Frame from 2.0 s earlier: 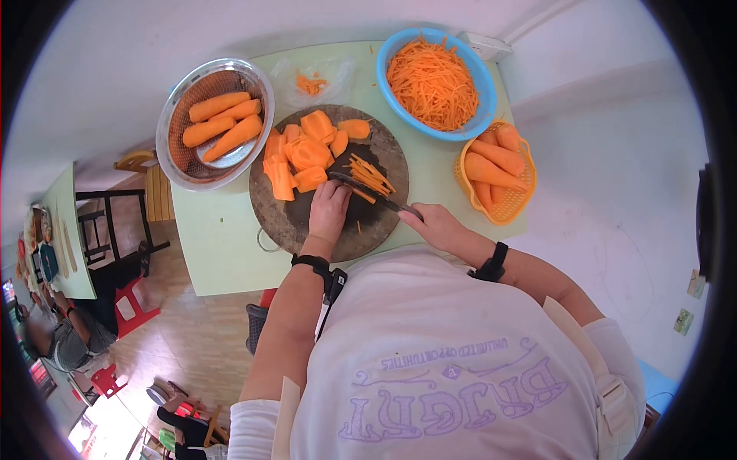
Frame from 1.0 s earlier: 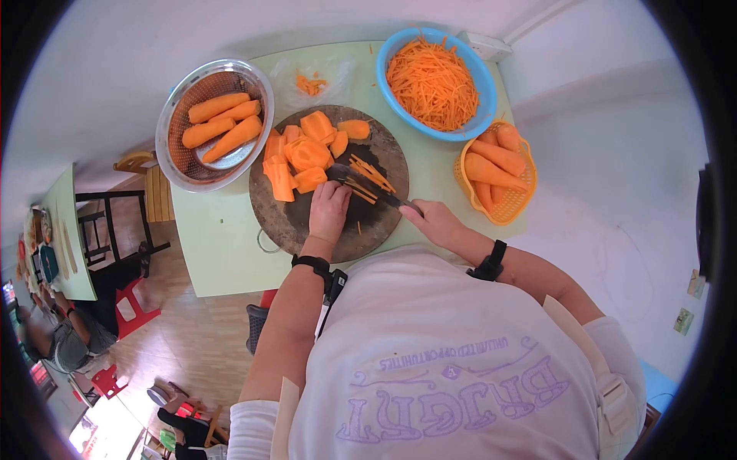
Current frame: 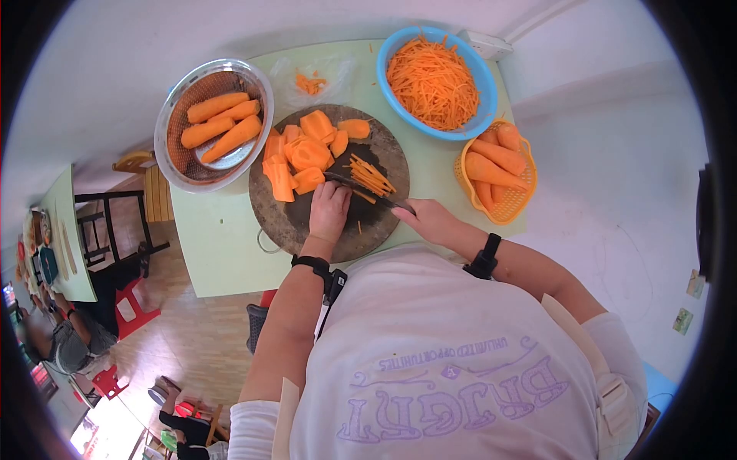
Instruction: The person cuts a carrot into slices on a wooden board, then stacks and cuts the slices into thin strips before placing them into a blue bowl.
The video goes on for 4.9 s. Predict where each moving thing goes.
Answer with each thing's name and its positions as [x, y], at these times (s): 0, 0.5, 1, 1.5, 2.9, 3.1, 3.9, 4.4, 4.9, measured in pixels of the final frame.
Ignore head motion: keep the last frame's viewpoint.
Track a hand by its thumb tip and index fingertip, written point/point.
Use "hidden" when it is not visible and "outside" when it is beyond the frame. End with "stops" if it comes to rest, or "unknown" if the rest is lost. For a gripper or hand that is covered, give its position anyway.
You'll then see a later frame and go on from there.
kitchen cleaver: [368, 192] [371, 187] [373, 194] [370, 193] [368, 192] [370, 190] [423, 153] [437, 152] [435, 158]
bunch of thin carrot strips: [371, 176] [371, 176] [371, 176] [371, 176] [371, 176] [371, 176] [379, 172] [356, 142] [450, 78]
left hand: [348, 194]/[348, 190] [350, 194]/[350, 189] [350, 195]/[350, 190] [349, 194]/[349, 190] [349, 195]/[350, 190] [350, 194]/[350, 189] [365, 174]/[367, 169] [357, 156]/[347, 149] [443, 84]/[434, 61]
right hand: [396, 211]/[411, 217] [400, 209]/[411, 219] [400, 214]/[411, 220] [396, 212]/[410, 219] [394, 214]/[407, 218] [397, 210]/[410, 217] [447, 188]/[445, 200] [459, 188]/[455, 202] [458, 194]/[462, 200]

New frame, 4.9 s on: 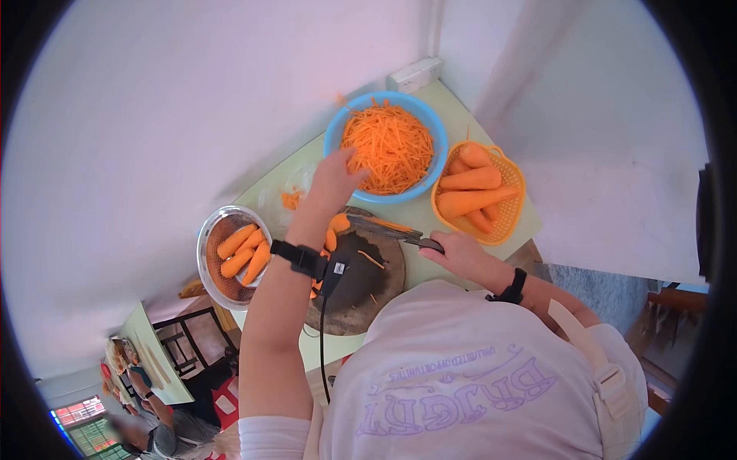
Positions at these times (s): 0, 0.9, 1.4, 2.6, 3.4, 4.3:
kitchen cleaver: [393, 230] [410, 196] [418, 203] [390, 266] [379, 274] [382, 270]
stack of carrot slices: hidden hidden hidden [293, 280] [299, 290] [307, 295]
left hand: [365, 167]/[352, 148] [398, 168]/[401, 158] [350, 200]/[347, 193] [307, 281]/[282, 278] [307, 288]/[299, 284] [290, 278]/[285, 274]
right hand: [422, 252]/[436, 251] [434, 222]/[447, 208] [450, 233]/[457, 218] [417, 278]/[425, 270] [407, 290]/[418, 281] [410, 281]/[420, 270]

